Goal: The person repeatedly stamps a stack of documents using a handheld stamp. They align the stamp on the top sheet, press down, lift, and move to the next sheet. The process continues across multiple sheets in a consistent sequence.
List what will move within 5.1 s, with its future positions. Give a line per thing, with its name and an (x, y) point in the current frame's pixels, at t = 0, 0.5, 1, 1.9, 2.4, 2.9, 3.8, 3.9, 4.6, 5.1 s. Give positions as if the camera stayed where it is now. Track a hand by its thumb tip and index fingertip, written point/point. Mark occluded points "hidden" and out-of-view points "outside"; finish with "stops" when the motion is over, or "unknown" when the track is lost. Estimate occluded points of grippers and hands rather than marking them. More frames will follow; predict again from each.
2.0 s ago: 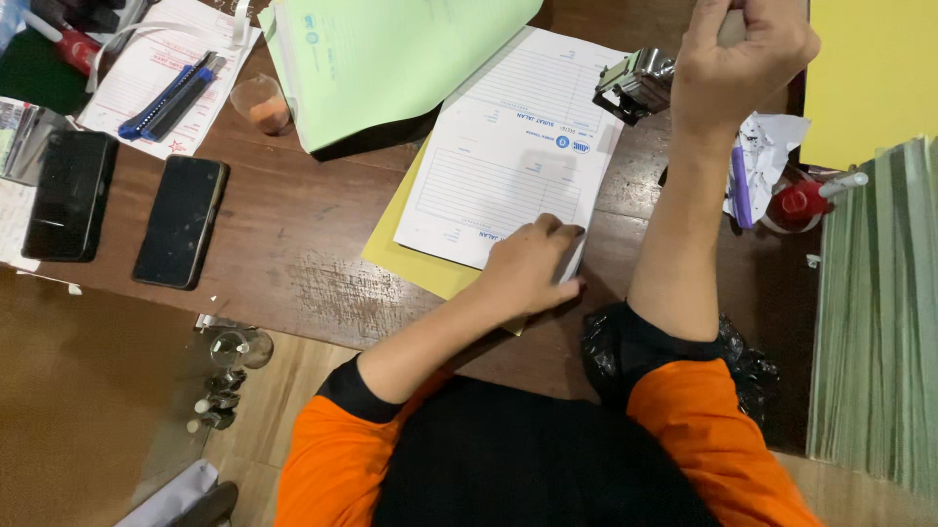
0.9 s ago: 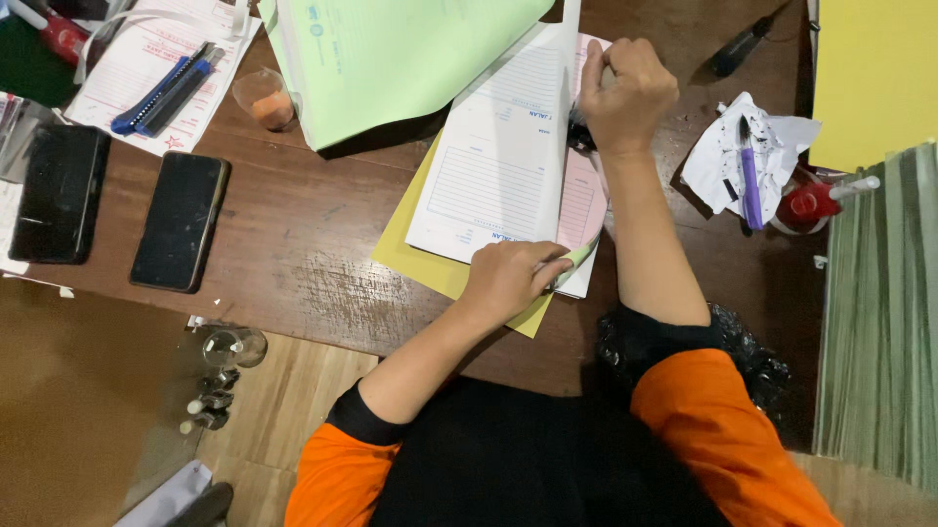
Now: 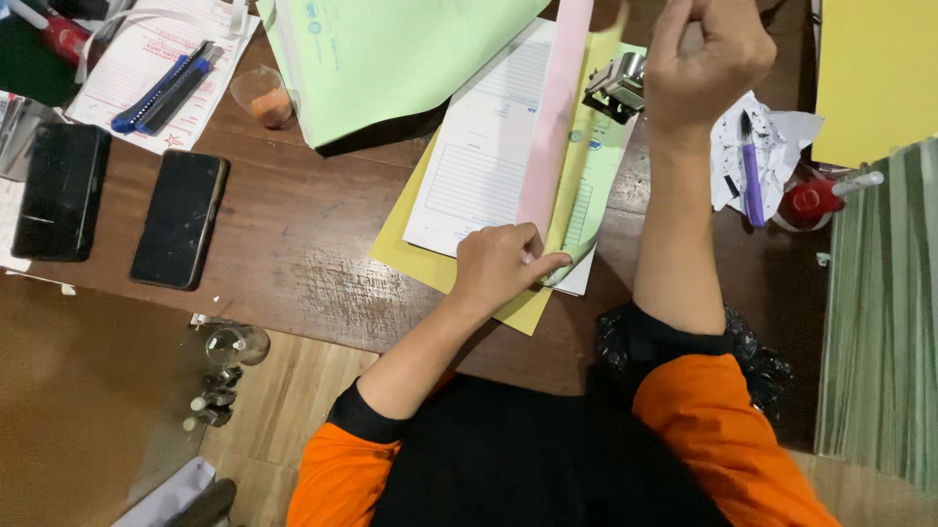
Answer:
metal numbering stamp: (623, 83) (588, 125) (637, 77) (590, 123) (600, 106) (679, 74) (686, 74) (684, 75) (604, 120) (628, 101)
left hand: (569, 259)/(532, 261) (570, 258)/(560, 192) (569, 257)/(533, 260) (572, 261)/(551, 185) (571, 260)/(526, 261) (378, 120)/(368, 121) (617, 193)/(596, 176) (594, 177)/(596, 191) (498, 92)/(479, 22) (612, 298)/(591, 232)
right hand: outside/(685, 38) (603, 29)/(615, 65) outside/(716, 41) (607, 21)/(616, 61) (634, 9)/(630, 60) outside/(763, 27) outside/(778, 26) outside/(774, 28) (612, 25)/(632, 58) outside/(678, 51)

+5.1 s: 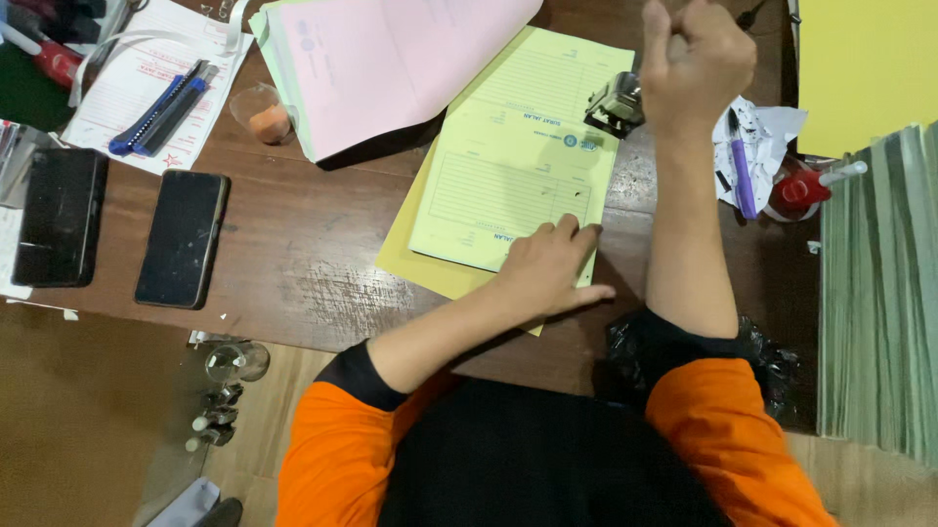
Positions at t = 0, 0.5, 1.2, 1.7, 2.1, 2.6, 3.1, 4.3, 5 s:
metal numbering stamp: (621, 102) (581, 119) (595, 111) (581, 128) (597, 104) (579, 130) (587, 115) (603, 106) (590, 110)
left hand: (616, 295)/(591, 231) (576, 264)/(568, 262) (578, 267)/(527, 271) (576, 261)/(565, 195) (574, 262)/(559, 258) (576, 265)/(575, 208) (577, 267)/(537, 255) (577, 269)/(526, 277) (575, 267)/(562, 265)
right hand: outside/(668, 52) (589, 30)/(605, 62) (625, 7)/(624, 47) (593, 35)/(602, 66) (639, 2)/(633, 48) (591, 39)/(596, 69) (613, 20)/(609, 60) (649, 3)/(640, 51) (619, 20)/(615, 61)

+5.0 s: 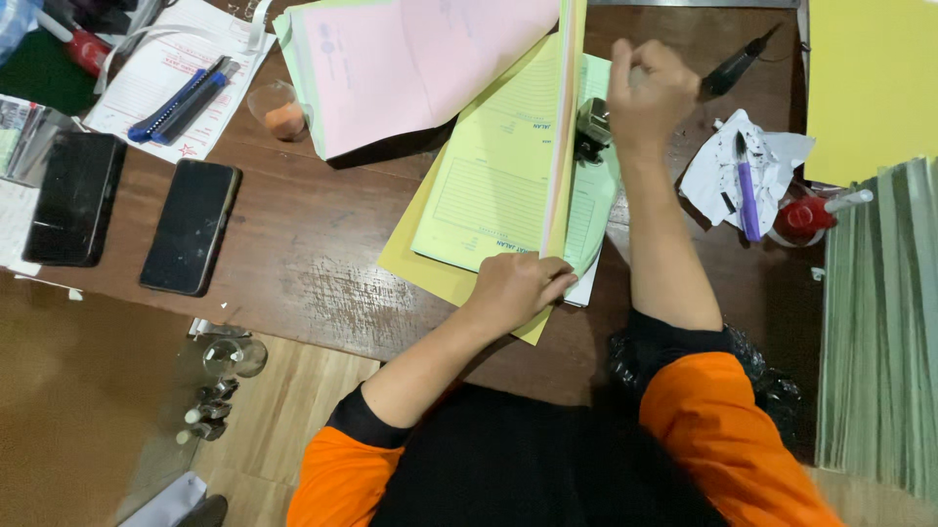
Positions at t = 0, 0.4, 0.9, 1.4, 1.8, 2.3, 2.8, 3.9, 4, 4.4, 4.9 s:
metal numbering stamp: (596, 126) (628, 111) (580, 134) (702, 95) (689, 101) (682, 103) (662, 113) (586, 144) (613, 111) (588, 144) (588, 134)
left hand: (574, 279)/(562, 276) (408, 161)/(396, 166) (310, 172)/(316, 168) (239, 137)/(193, 104) (297, 123)/(278, 98) (393, 129)/(388, 120) (576, 274)/(566, 271) (567, 273)/(560, 263) (570, 272)/(543, 271) (571, 274)/(567, 212) (574, 274)/(525, 277)
right hand: (629, 40)/(623, 80) (692, 7)/(682, 58) (602, 53)/(606, 88) outside/(802, 41) outside/(777, 48) outside/(778, 76) outside/(764, 75) (603, 62)/(611, 93) (657, 21)/(653, 69) (604, 55)/(612, 84) (609, 49)/(617, 85)

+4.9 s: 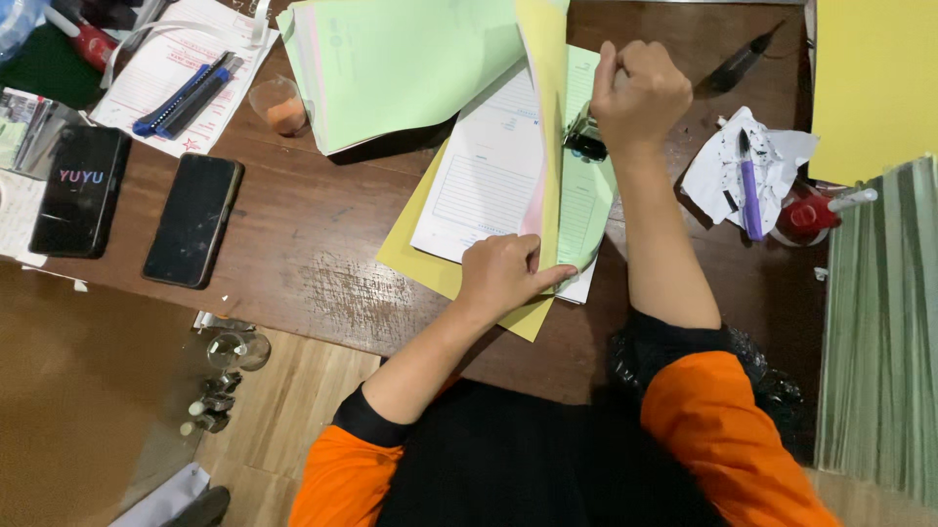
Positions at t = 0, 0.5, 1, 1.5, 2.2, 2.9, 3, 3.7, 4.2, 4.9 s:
metal numbering stamp: (589, 130) (591, 126) (591, 141) (609, 116) (591, 137) (584, 138) (586, 144) (599, 126) (630, 102) (617, 108)
left hand: (573, 271)/(524, 274) (566, 270)/(563, 260) (571, 269)/(549, 199) (572, 269)/(526, 276) (574, 269)/(545, 227) (572, 271)/(536, 258) (573, 270)/(551, 225) (573, 273)/(531, 272) stops
right hand: (611, 44)/(618, 81) (624, 47)/(622, 82) (607, 46)/(617, 80) (659, 16)/(650, 57) (607, 46)/(617, 77) (604, 49)/(615, 83) (601, 56)/(612, 90) (630, 31)/(625, 77) (705, 3)/(696, 58) (672, 8)/(668, 53)

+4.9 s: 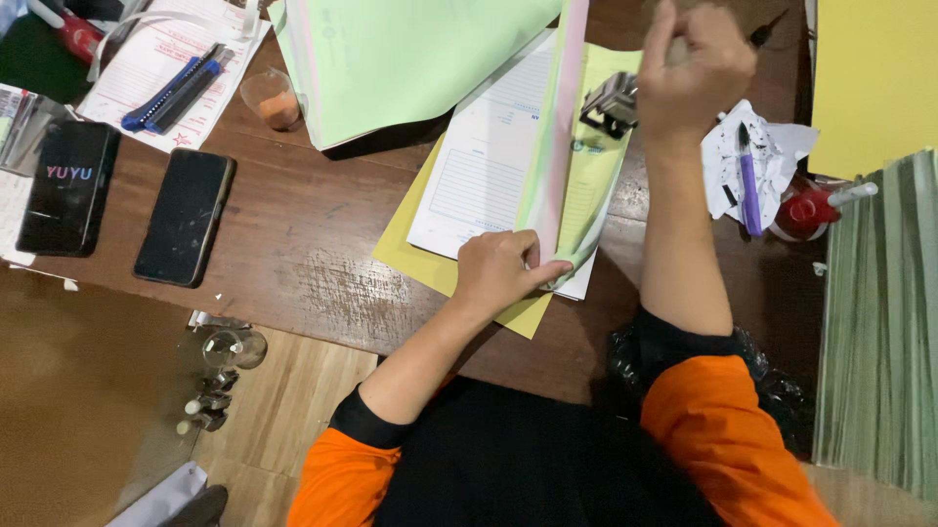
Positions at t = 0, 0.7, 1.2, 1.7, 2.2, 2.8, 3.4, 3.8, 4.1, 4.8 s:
metal numbering stamp: (616, 102) (593, 115) (588, 125) (595, 123) (671, 92) (587, 130) (584, 131) (599, 120) (609, 117) (581, 126)
left hand: (569, 265)/(526, 268) (573, 266)/(529, 268) (570, 280)/(527, 277) (545, 262)/(543, 191) (564, 274)/(554, 269) (481, 130)/(449, 56) (413, 83)/(367, 28) (281, 109)/(274, 96) (390, 110)/(393, 109) (567, 257)/(548, 264)
right hand: (671, 0)/(667, 46) (622, 22)/(635, 64) (610, 33)/(620, 72) (625, 32)/(632, 78) outside/(753, 47) (571, 73)/(599, 59) (577, 65)/(602, 76) (617, 32)/(635, 66) (635, 23)/(648, 64) (591, 41)/(608, 71)

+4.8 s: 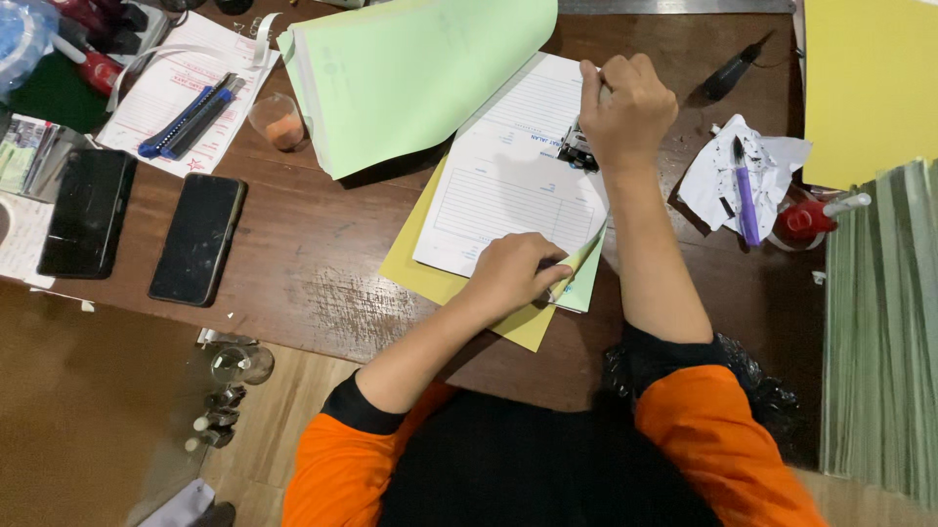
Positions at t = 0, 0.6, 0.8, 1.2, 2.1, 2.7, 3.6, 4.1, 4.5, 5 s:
metal numbering stamp: (580, 142) (590, 142) (585, 145) (623, 114) (586, 143) (598, 136) (610, 125) (601, 136) (618, 123) (585, 153)
left hand: (570, 269)/(552, 277) (575, 274)/(544, 228) (571, 268)/(565, 217) (571, 266)/(525, 268) (572, 267)/(522, 270) (569, 265)/(555, 264) (570, 267)/(527, 275) (566, 273)/(530, 278) (577, 262)/(509, 267) (586, 318)/(574, 262)
right hand: (587, 62)/(605, 90) (615, 49)/(616, 93) (600, 59)/(609, 91) (687, 17)/(687, 76) (605, 56)/(611, 94) (635, 47)/(631, 87) (659, 29)/(650, 78) (629, 47)/(628, 86) (666, 23)/(664, 73) (595, 75)/(602, 103)

